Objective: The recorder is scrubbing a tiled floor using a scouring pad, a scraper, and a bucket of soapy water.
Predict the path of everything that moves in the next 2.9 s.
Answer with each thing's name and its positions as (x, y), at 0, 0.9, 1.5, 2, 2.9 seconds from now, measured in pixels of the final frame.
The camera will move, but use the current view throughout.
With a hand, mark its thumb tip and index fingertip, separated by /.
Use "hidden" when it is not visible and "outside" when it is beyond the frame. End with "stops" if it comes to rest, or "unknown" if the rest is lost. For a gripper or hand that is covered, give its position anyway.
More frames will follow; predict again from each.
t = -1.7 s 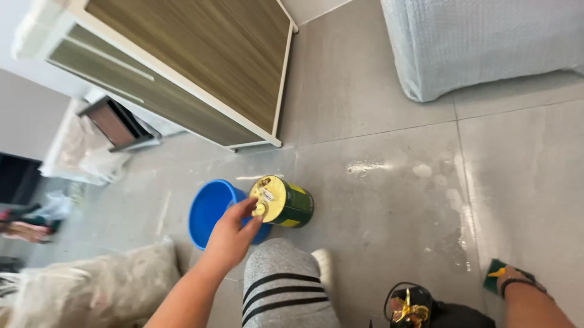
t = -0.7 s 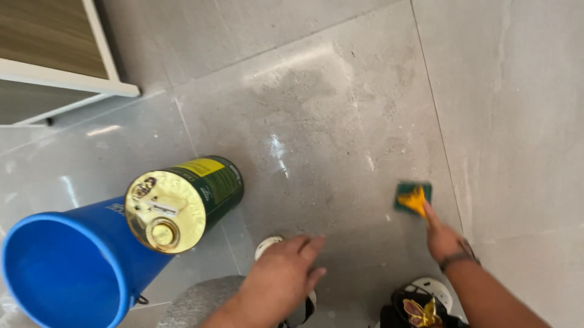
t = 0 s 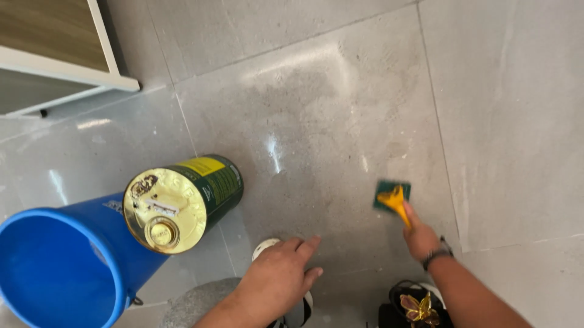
green scouring pad: (391, 196) (392, 199) (396, 179) (395, 180) (400, 159)
yellow hand scraper: (397, 202) (398, 205) (402, 182) (400, 184) (406, 163)
left hand: (318, 273)/(316, 237) (315, 266)/(312, 234) (315, 267)/(314, 235) (316, 266)/(315, 235) (307, 290)/(302, 258)
right hand: (405, 230)/(406, 201) (402, 229)/(407, 200) (406, 207)/(416, 182) (406, 216)/(410, 190) (414, 193)/(416, 166)

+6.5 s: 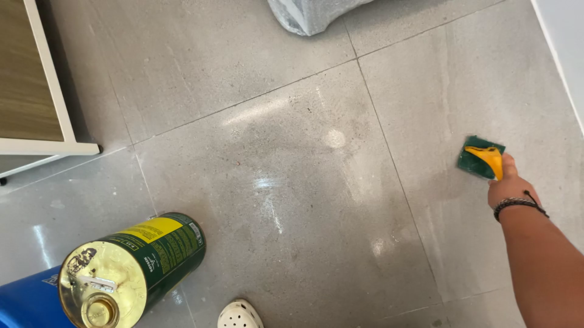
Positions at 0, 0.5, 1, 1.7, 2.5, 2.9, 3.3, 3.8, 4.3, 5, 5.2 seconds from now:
green scouring pad: (480, 158) (469, 147) (458, 136) (404, 274) (413, 276) (385, 291) (363, 299) (380, 300) (403, 288) (347, 287) (398, 268)
yellow hand scraper: (491, 159) (479, 150) (468, 139) (411, 280) (421, 283) (392, 297) (368, 305) (385, 306) (409, 294) (352, 293) (405, 274)
right hand: (497, 176)/(511, 150) (479, 173)/(497, 146) (466, 174)/(485, 146) (428, 296)/(416, 279) (434, 300)/(424, 282) (411, 308)/(406, 295) (382, 304)/(391, 305) (409, 317)/(403, 298) (425, 308)/(418, 288) (375, 304)/(372, 285) (418, 290)/(412, 272)

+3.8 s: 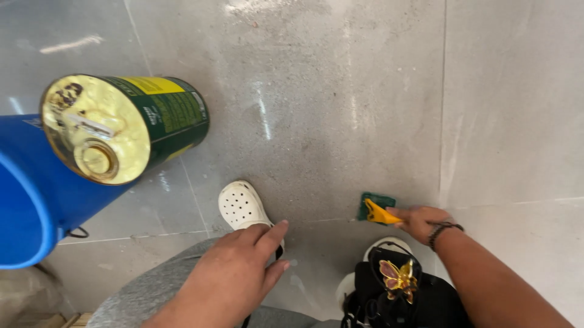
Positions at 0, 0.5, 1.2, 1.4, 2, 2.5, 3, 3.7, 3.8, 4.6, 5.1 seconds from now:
green scouring pad: (376, 209) (403, 200) (344, 194) (402, 181) (325, 189) (289, 213) (285, 216) (281, 212) (284, 213) (289, 187) (306, 164)
yellow hand scraper: (381, 214) (407, 206) (348, 200) (409, 187) (330, 194) (293, 216) (291, 219) (286, 214) (290, 216) (301, 185) (313, 167)
left hand: (281, 267)/(280, 224) (275, 271)/(276, 226) (266, 284)/(265, 237) (259, 291)/(255, 247) (247, 313)/(242, 264) outside/(215, 286) outside/(212, 288) outside/(211, 289) outside/(212, 288) outside/(215, 288) outside/(212, 284)
right hand: (403, 225)/(400, 209) (421, 219)/(418, 202) (372, 211)/(370, 195) (419, 202)/(416, 186) (346, 201)/(343, 190) (306, 224)/(306, 208) (303, 226)/(302, 211) (299, 223)/(299, 207) (301, 225)/(301, 208) (328, 201)/(309, 188) (325, 180)/(332, 178)

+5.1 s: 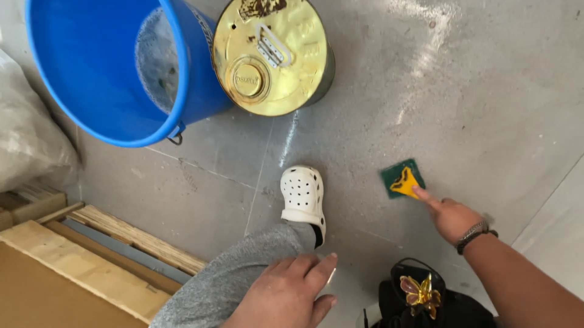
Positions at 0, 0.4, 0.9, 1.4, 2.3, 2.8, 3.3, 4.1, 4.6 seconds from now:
green scouring pad: (402, 179) (377, 165) (412, 92) (423, 95) (446, 162) (418, 137) (388, 191) (388, 162) (384, 169)
yellow hand scraper: (408, 185) (381, 171) (417, 99) (429, 100) (451, 168) (423, 143) (393, 197) (408, 164) (432, 91)
left hand: (330, 304)/(329, 258) (330, 303)/(330, 257) (330, 300)/(326, 257) (322, 281)/(324, 247) (327, 273)/(333, 248) (341, 271)/(350, 241) (366, 289)/(366, 238) (357, 291)/(355, 243) (344, 284)/(350, 250)
right hand: (419, 203)/(420, 203) (397, 186)/(388, 176) (430, 127)/(426, 99) (446, 111)/(440, 89) (463, 188)/(463, 163) (436, 169)/(429, 144) (414, 221)/(404, 194) (429, 188)/(422, 162) (438, 121)/(431, 116)

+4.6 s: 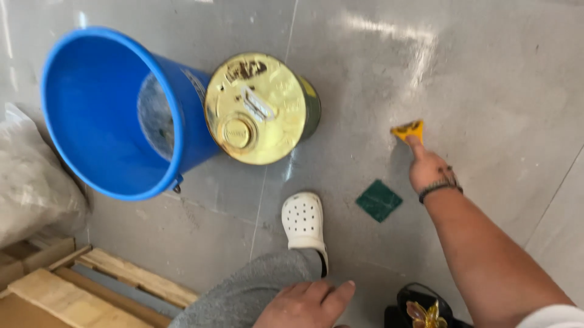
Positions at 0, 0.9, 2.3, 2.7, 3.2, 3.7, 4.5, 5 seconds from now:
green scouring pad: (379, 200) (379, 200) (379, 200) (480, 154) (550, 142) (538, 172) (573, 132) (547, 143)
yellow hand scraper: (411, 132) (394, 126) (422, 188) (485, 165) (553, 151) (540, 182) (567, 142) (542, 153)
left hand: (342, 320)/(346, 287) (332, 299)/(334, 281) (366, 319)/(365, 276) (356, 319)/(351, 276) (344, 309)/(351, 277) (341, 295)/(349, 272) (323, 291)/(324, 281) unknown
right hand: (419, 159)/(413, 153) (401, 142)/(400, 136) (441, 210)/(435, 203) (487, 192)/(487, 172) (556, 186)/(556, 158) (551, 207)/(547, 182) (567, 166)/(573, 136) (538, 178)/(550, 153)

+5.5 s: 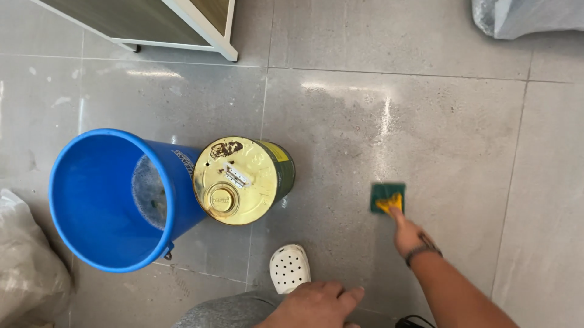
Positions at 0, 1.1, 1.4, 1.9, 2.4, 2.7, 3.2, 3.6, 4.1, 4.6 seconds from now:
green scouring pad: (388, 198) (355, 178) (341, 190) (341, 190) (344, 190) (321, 157) (349, 198) (345, 198) (337, 182) (393, 143)
yellow hand scraper: (391, 204) (365, 187) (371, 175) (394, 180) (355, 195) (330, 160) (359, 199) (356, 198) (345, 184) (407, 145)
left hand: outside/(355, 291) (317, 283)/(320, 257) (333, 261)/(337, 252) (317, 236)/(321, 230) (286, 304)/(281, 271) outside/(287, 297) outside/(291, 308) outside/(296, 309) outside/(295, 297) outside/(301, 299)
right hand: (397, 208)/(398, 220) (373, 198)/(369, 183) (378, 204)/(378, 174) (406, 206)/(408, 175) (386, 210)/(356, 194) (349, 178)/(339, 162) (375, 209)/(359, 189) (374, 211)/(361, 191) (363, 199)/(351, 178) (414, 166)/(414, 141)

